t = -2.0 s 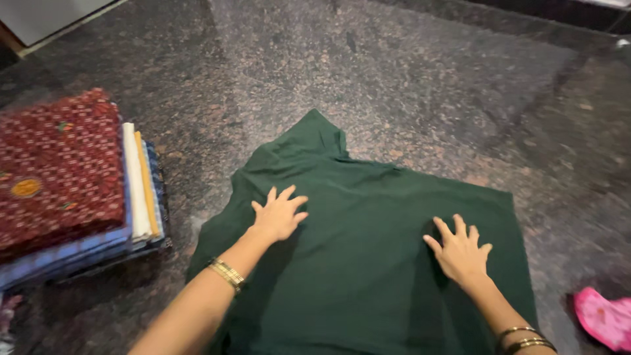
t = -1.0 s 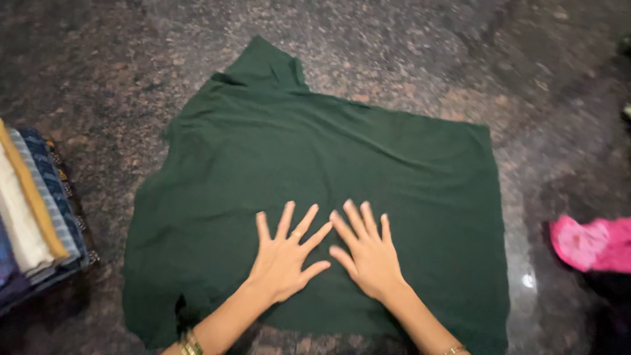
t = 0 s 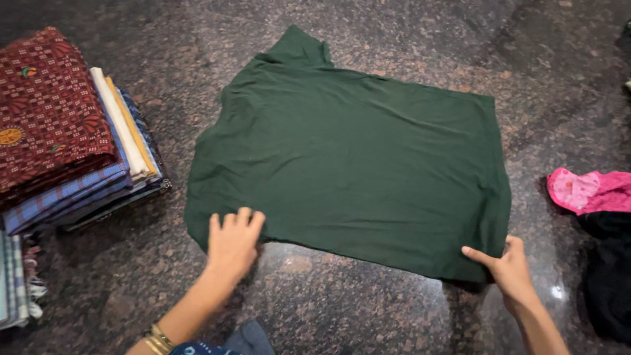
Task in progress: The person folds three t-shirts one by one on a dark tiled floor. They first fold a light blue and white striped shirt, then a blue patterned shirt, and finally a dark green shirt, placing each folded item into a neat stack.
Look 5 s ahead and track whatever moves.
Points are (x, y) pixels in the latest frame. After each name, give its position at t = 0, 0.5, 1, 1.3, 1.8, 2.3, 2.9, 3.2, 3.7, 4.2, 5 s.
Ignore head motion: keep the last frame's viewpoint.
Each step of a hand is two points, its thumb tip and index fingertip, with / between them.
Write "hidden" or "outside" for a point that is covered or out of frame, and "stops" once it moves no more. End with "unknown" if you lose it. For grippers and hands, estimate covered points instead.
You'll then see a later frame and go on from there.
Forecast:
dark green t-shirt: (350, 168) (343, 171) (355, 141) (354, 138) (348, 151) (354, 157) (354, 157) (354, 157) (346, 148) (347, 148) (348, 142)
left hand: (249, 244)/(257, 217) (209, 248)/(231, 235) (219, 107)/(223, 124) (217, 167)/(201, 161) (202, 186)/(197, 185) (300, 195)/(297, 177) (319, 210)/(315, 182) (279, 196)/(272, 184) (249, 124)/(229, 121) (250, 109)/(251, 104) (223, 164)/(222, 177)
right hand: (468, 248)/(495, 237) (499, 263)/(520, 252) (518, 177)/(505, 193) (491, 199)/(495, 198) (504, 203)/(505, 206) (382, 202)/(392, 184) (491, 202)/(523, 189) (359, 177)/(361, 163) (276, 148)/(279, 132) (292, 143)/(299, 124) (294, 182)/(273, 169)

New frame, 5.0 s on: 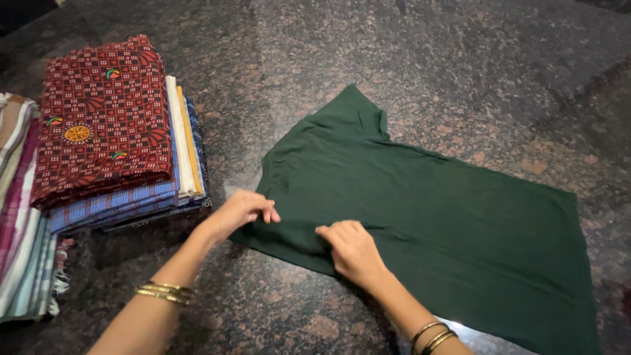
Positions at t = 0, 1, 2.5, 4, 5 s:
dark green t-shirt: (409, 222) (413, 229) (421, 228) (407, 246) (408, 242)
left hand: (269, 205)/(266, 219) (281, 199)/(269, 206) (375, 140)/(380, 132) (302, 176)/(300, 186) (281, 180)/(285, 166)
right hand: (339, 247)/(321, 229) (352, 245)/(349, 222) (541, 203)/(534, 184) (415, 231)/(415, 226) (367, 223)/(357, 202)

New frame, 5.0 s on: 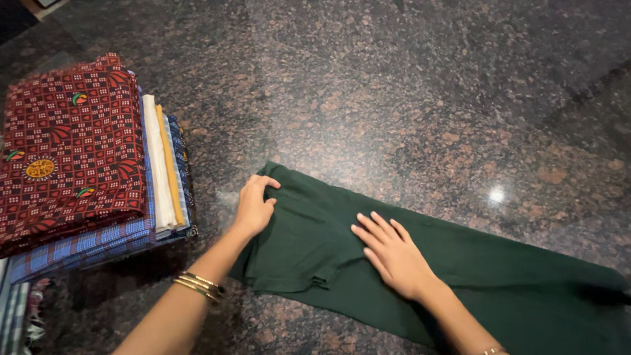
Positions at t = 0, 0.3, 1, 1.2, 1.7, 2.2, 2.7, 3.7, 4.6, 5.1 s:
dark green t-shirt: (414, 271) (413, 277) (415, 279) (409, 279) (401, 279) (405, 279) (397, 279) (375, 270) (373, 265) (368, 260)
left hand: (273, 200)/(276, 186) (271, 223)/(279, 220) (274, 227)/(263, 219) (300, 231)/(306, 216) (434, 287)/(420, 278) (458, 310)/(461, 269) (388, 244)/(369, 214) (315, 215)/(318, 209) (317, 246)/(326, 221) (303, 251)/(315, 213)
right hand: (367, 252)/(356, 228) (348, 276)/(335, 250) (357, 237)/(361, 232) (386, 245)/(390, 234) (568, 327)/(552, 302) (508, 312)/(536, 285) (578, 341)/outside (323, 247)/(339, 228) (380, 288)/(383, 270) (396, 291)/(400, 279)

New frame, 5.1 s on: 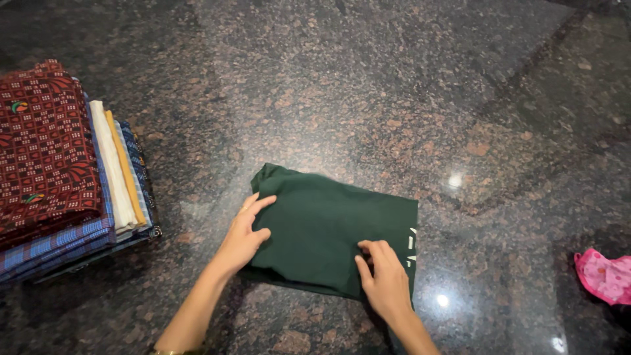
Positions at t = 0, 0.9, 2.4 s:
left hand: (267, 236)/(275, 199) (278, 183)/(273, 171) (337, 231)/(316, 219)
right hand: (357, 260)/(360, 248) (342, 239)/(352, 211) (391, 223)/(387, 194)

